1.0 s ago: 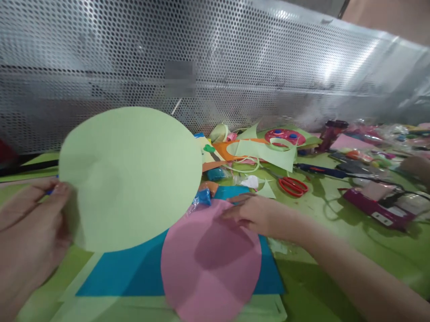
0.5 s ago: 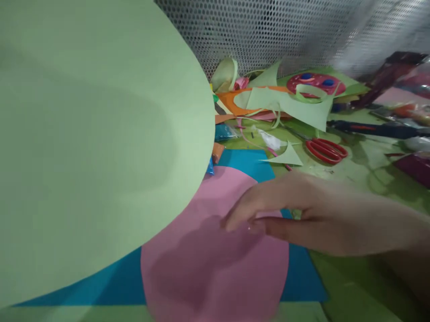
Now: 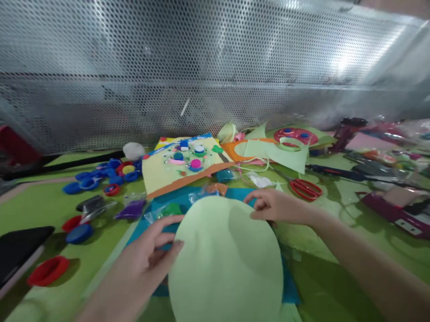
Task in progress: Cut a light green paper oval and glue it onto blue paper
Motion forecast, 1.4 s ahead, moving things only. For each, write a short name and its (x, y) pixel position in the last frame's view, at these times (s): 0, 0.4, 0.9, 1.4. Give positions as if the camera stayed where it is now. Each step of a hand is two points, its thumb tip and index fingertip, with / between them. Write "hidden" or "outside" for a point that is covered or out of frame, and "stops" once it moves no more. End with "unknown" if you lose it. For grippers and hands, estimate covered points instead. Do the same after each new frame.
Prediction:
light green paper oval: (225, 264) (251, 273) (261, 290) (261, 290)
light green rectangular paper sheet: (155, 309) (155, 309) (166, 309) (184, 293)
left hand: (177, 236)/(179, 219) (174, 234)/(172, 200) (129, 318)/(139, 238) (120, 268)/(140, 247)
right hand: (250, 216)/(246, 208) (254, 215)/(253, 208) outside/(181, 286) (216, 267)/(210, 275)

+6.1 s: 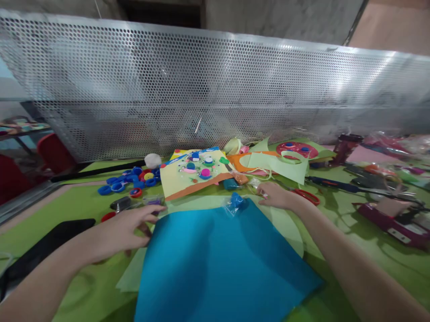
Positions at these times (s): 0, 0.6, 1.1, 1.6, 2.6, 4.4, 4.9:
light green paper oval: (284, 228) (270, 173) (258, 235) (229, 233) (220, 214) stops
blue paper sheet: (218, 264) (251, 251) (242, 280) (264, 244) stops
blue hot glue gun: hidden hidden hidden hidden hidden (259, 161) (252, 171)
left hand: (145, 238)/(166, 208) (171, 207)/(160, 191) (215, 290)/(229, 256) (208, 283)/(209, 222) (216, 312)/(222, 240) unknown
right hand: (256, 199)/(256, 195) (288, 160)/(288, 160) (247, 191)/(251, 195) (242, 201)/(247, 207) (340, 169)/(351, 164) (260, 176)/(260, 174) (268, 186)/(266, 186)

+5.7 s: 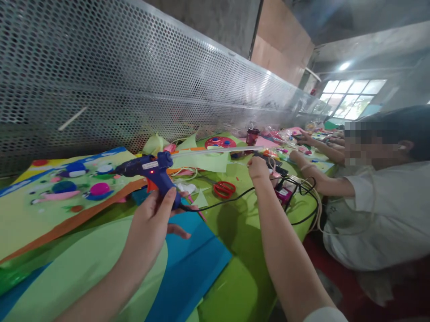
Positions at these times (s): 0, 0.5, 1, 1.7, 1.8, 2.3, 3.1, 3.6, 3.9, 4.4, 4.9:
blue hot glue gun: (151, 170) (150, 170) (153, 172) (154, 174) (155, 175) (157, 178) (157, 179) (158, 179) (158, 180) (164, 181) (165, 175)
thin light green paper strip: hidden (252, 156) (252, 153) (250, 157) (249, 156) (250, 159) (248, 157) (248, 158) (245, 158) (237, 183) (237, 183)
left hand: (182, 188)/(179, 186) (180, 188)/(177, 186) (181, 189)/(178, 187) (182, 191)/(182, 192) (182, 191)/(182, 191) (183, 196)/(183, 195) (182, 194)/(181, 196) (183, 194)/(182, 195) (182, 196)/(183, 197) (191, 199)/(189, 199) (187, 196)/(187, 200)
right hand: (246, 165)/(249, 163) (256, 160)/(258, 159) (255, 159)/(258, 158) (250, 161)/(253, 160) (250, 162)/(252, 161) (252, 161)/(255, 160) (262, 155)/(263, 158) (260, 155)/(261, 159) (257, 156)/(257, 159) (237, 168)/(238, 169) (176, 191)/(180, 208)

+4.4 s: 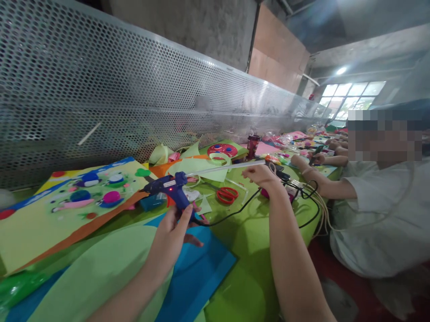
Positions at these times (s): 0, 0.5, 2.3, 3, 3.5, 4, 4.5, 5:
light green paper oval: (107, 273) (107, 273) (107, 273) hidden hidden hidden (64, 257) (65, 257)
blue hot glue gun: (171, 188) (171, 183) (175, 206) (166, 238) (167, 271) (150, 281) (150, 235) (152, 234)
right hand: (239, 173)/(240, 174) (181, 197)/(185, 213) (190, 223)/(185, 225) (178, 249)/(176, 252) (181, 275)/(177, 269) (165, 279)/(175, 277) (162, 242)/(170, 244) (160, 245)/(161, 245)

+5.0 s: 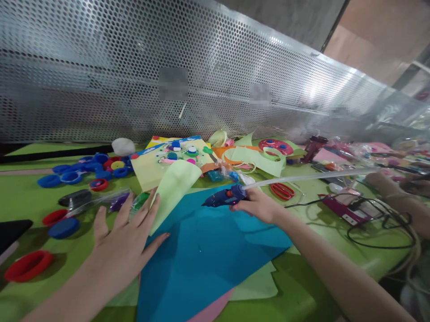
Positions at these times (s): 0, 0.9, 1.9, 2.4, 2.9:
blue hot glue gun: (227, 197) (237, 186) (229, 190) (261, 222) (241, 243)
right hand: (234, 207)/(232, 207) (242, 194)/(248, 201) (237, 197)/(247, 202) (272, 233)/(269, 237) (259, 254)/(253, 252)

